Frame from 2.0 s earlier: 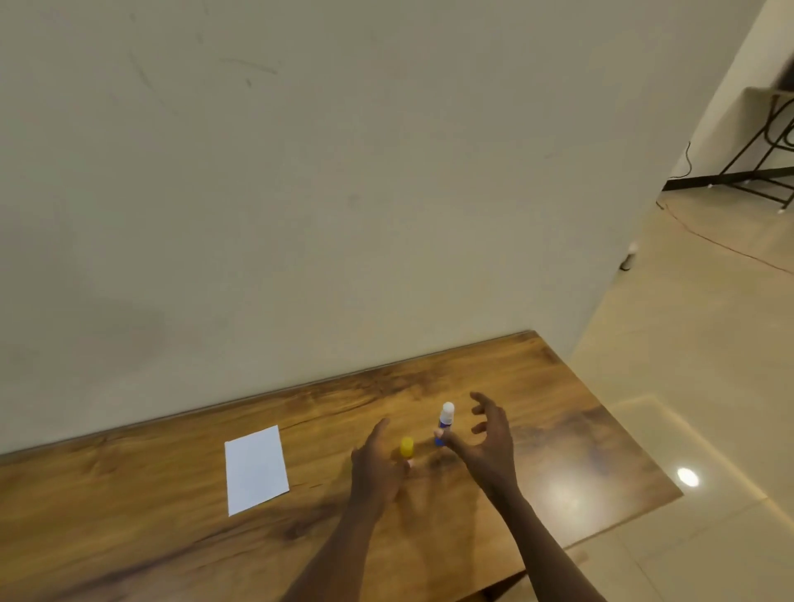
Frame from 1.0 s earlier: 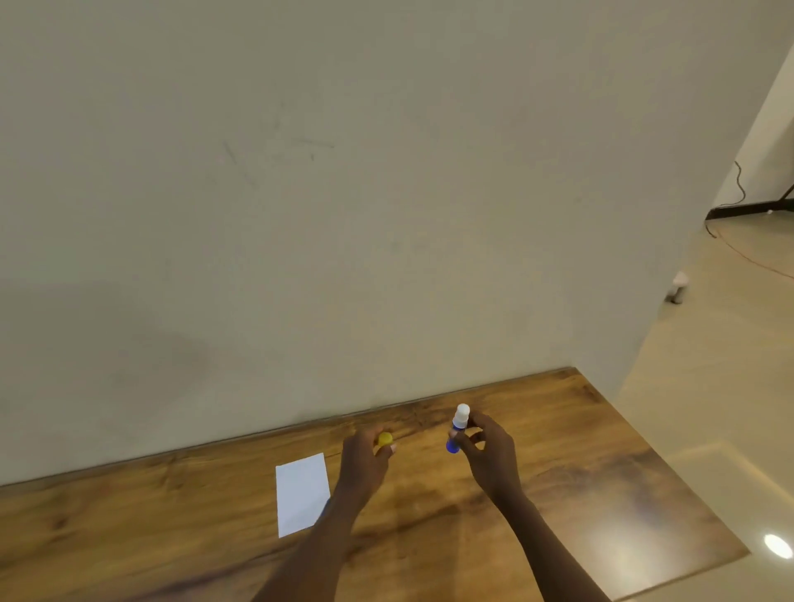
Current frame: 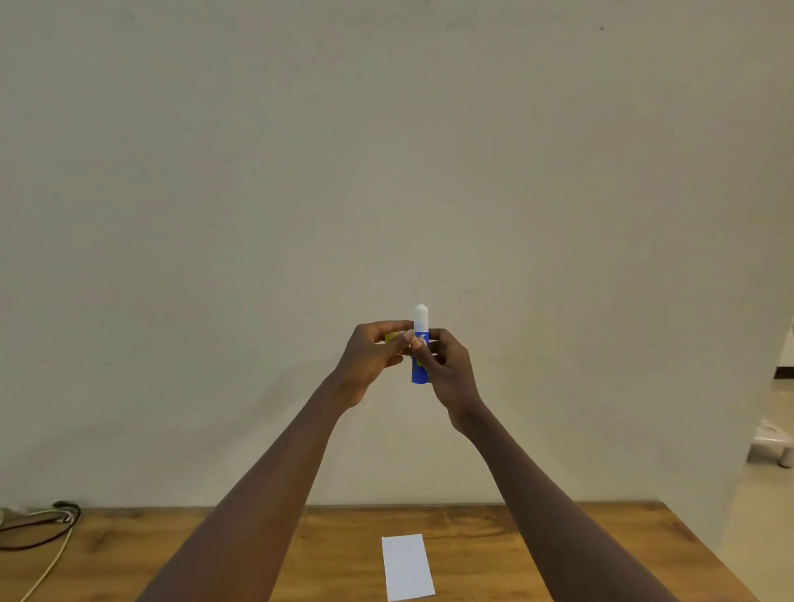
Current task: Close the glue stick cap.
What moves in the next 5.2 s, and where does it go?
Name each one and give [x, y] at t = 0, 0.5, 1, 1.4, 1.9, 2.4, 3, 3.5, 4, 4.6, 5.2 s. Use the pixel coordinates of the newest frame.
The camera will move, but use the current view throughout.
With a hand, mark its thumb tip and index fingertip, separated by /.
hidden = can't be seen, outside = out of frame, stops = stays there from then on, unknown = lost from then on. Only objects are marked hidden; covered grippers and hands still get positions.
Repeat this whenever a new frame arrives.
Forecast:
blue glue stick: [421, 350] [409, 332] [420, 325] [426, 318] [429, 320] [429, 320] [429, 322] [431, 316] [437, 316] [435, 317] [430, 321]
left hand: [412, 330]/[416, 322] [405, 310]/[416, 313] [413, 299]/[422, 311] [416, 293]/[430, 299] [420, 294]/[433, 298] [423, 292]/[434, 295] [420, 294]/[433, 297] [420, 288]/[434, 289] [425, 287]/[439, 290] [425, 288]/[439, 290] [417, 292]/[425, 294]
right hand: [413, 336]/[413, 342] [432, 332]/[393, 357] [416, 340]/[408, 343] [438, 333]/[413, 340] [439, 334]/[420, 336] [440, 337]/[433, 335] [447, 338]/[415, 350] [441, 334]/[425, 336] [433, 338]/[431, 334] [436, 337]/[420, 337] [427, 348]/[433, 335]

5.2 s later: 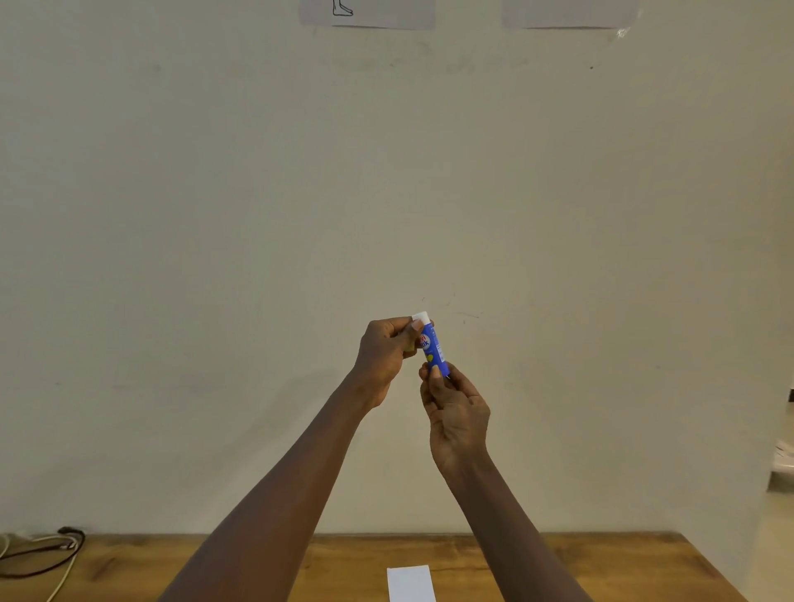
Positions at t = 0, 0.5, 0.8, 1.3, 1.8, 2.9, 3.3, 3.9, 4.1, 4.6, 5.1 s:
blue glue stick: [432, 346] [431, 345] [427, 349] [438, 351] [423, 361] [426, 377] [441, 390] [481, 464] [493, 502] [529, 595] [528, 598]
yellow glue stick cap: hidden hidden hidden [409, 336] [408, 333] [414, 352] [431, 361] [484, 438] [497, 478] [531, 573] [529, 584]
left hand: [419, 318]/[427, 320] [416, 319]/[429, 317] [415, 324]/[421, 326] [403, 323]/[411, 311] [398, 313]/[413, 302] [412, 336]/[429, 333] [444, 356]/[443, 333] [416, 459]/[396, 427] [409, 517]/[388, 480] outside/[395, 581] outside/[397, 600]
right hand: [429, 373]/[434, 360] [448, 359]/[422, 370] [435, 368]/[433, 366] [442, 371]/[437, 370] [433, 379]/[435, 371] [431, 394]/[431, 387] [425, 394]/[431, 382] [468, 460]/[483, 458] [480, 501]/[496, 499] [517, 592]/[530, 589] [514, 601]/[528, 593]

